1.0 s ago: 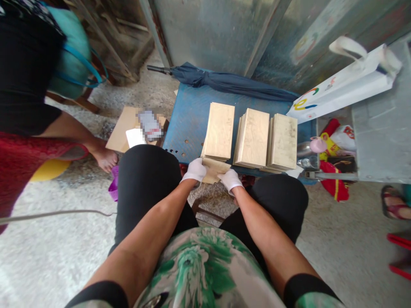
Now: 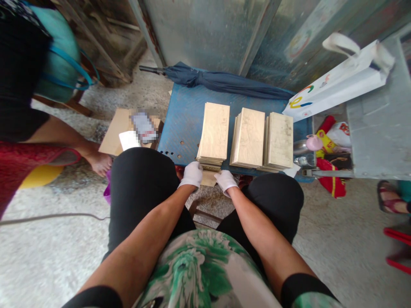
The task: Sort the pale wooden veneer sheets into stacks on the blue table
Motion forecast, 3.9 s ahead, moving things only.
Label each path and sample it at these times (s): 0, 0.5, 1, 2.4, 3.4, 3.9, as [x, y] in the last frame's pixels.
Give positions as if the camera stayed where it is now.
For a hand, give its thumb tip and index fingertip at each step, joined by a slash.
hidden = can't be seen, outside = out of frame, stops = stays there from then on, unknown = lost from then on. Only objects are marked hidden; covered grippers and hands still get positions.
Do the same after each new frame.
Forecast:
pale wooden veneer sheet: [215, 131] [215, 131] [215, 131] [214, 134] [213, 152] [212, 162]
left hand: [199, 170]/[202, 170] [201, 171]/[205, 171] [200, 165]/[202, 165] [213, 167]/[199, 153] [208, 189]/[207, 188] unknown
right hand: [214, 176]/[216, 177] [215, 176]/[216, 176] [218, 174]/[219, 173] [216, 163]/[223, 160] [219, 160]/[220, 166] [216, 164]/[218, 168]

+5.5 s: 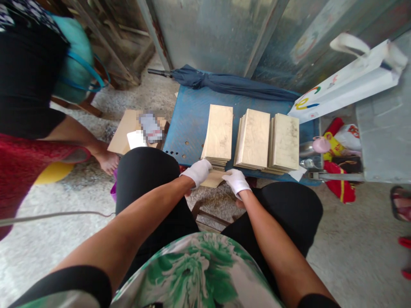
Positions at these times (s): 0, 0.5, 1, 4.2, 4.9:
pale wooden veneer sheet: [219, 132] [219, 132] [219, 132] [215, 161] [219, 164]
right hand: [223, 177]/[223, 176] [222, 175]/[223, 174] [224, 174]/[224, 175] [230, 157]/[225, 161] [229, 163]/[233, 154]

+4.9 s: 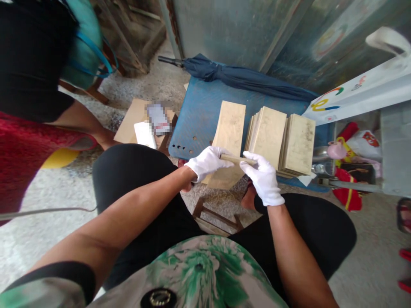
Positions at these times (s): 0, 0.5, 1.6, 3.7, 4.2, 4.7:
pale wooden veneer sheet: [234, 164] [219, 176] [211, 176] stops
pale wooden veneer sheet: [230, 128] [230, 128] [230, 128] [225, 150] stops
right hand: [241, 163]/[245, 153] [225, 178]/[222, 175] [220, 175]/[219, 175] [235, 162]/[232, 174] [243, 158]/[235, 166] [245, 162]/[242, 158]

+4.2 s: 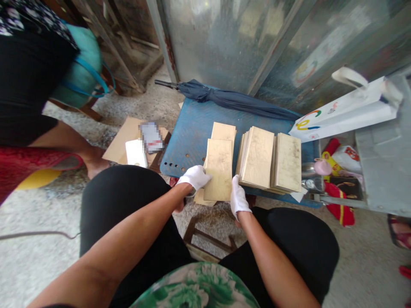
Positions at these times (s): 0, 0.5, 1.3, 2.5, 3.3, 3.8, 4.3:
pale wooden veneer sheet: [218, 170] [220, 171] [226, 185] [204, 200] stops
pale wooden veneer sheet: [223, 133] [223, 133] [223, 133] [223, 133] [223, 133] [223, 133] [219, 150]
left hand: [211, 176]/[206, 179] [213, 152]/[211, 156] [228, 179]/[229, 178] [201, 181]/[206, 177] [206, 182]/[208, 181] [208, 174]/[208, 169] [210, 173]/[210, 169]
right hand: [236, 176]/[229, 183] [238, 181]/[235, 176] [252, 175]/[254, 165] [216, 203]/[215, 200] [215, 196]/[212, 195] [224, 182]/[233, 175] [223, 177]/[224, 173]

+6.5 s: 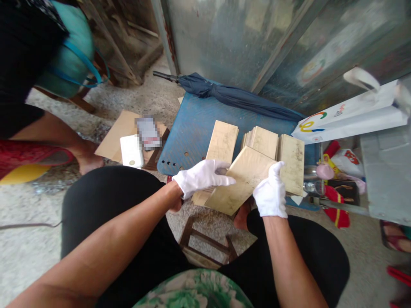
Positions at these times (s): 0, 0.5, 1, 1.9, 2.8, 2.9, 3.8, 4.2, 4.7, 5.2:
pale wooden veneer sheet: [241, 180] [235, 190] [219, 203] [208, 202] stops
pale wooden veneer sheet: [222, 144] [222, 144] [222, 144] [222, 144] [222, 144] [222, 144] [222, 148] [220, 147] [224, 153] [247, 165]
left hand: [235, 182]/[236, 173] [235, 191]/[236, 188] [210, 203]/[216, 199] [204, 186]/[209, 183] [209, 180]/[212, 174] [208, 175]/[211, 169] [210, 165]/[211, 159] [215, 159]/[210, 160] [222, 165]/[221, 169] [228, 177]/[220, 180]

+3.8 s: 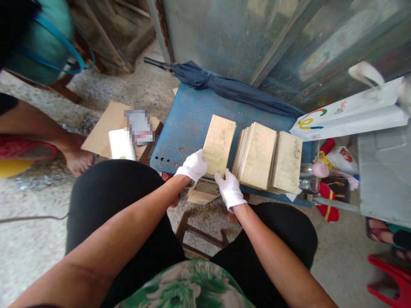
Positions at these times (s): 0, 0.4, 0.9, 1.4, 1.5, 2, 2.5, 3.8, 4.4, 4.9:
pale wooden veneer sheet: [218, 145] [216, 144] [220, 151] [243, 164] [242, 166] [246, 177] [210, 208] [203, 200] stops
left hand: [206, 162]/[206, 157] [210, 156]/[205, 157] [217, 163]/[216, 167] [223, 176]/[215, 179] [224, 176]/[216, 180] [224, 191]/[221, 190] [203, 187]/[206, 182] [206, 189]/[205, 180] [206, 181]/[207, 176] [205, 170]/[205, 161]

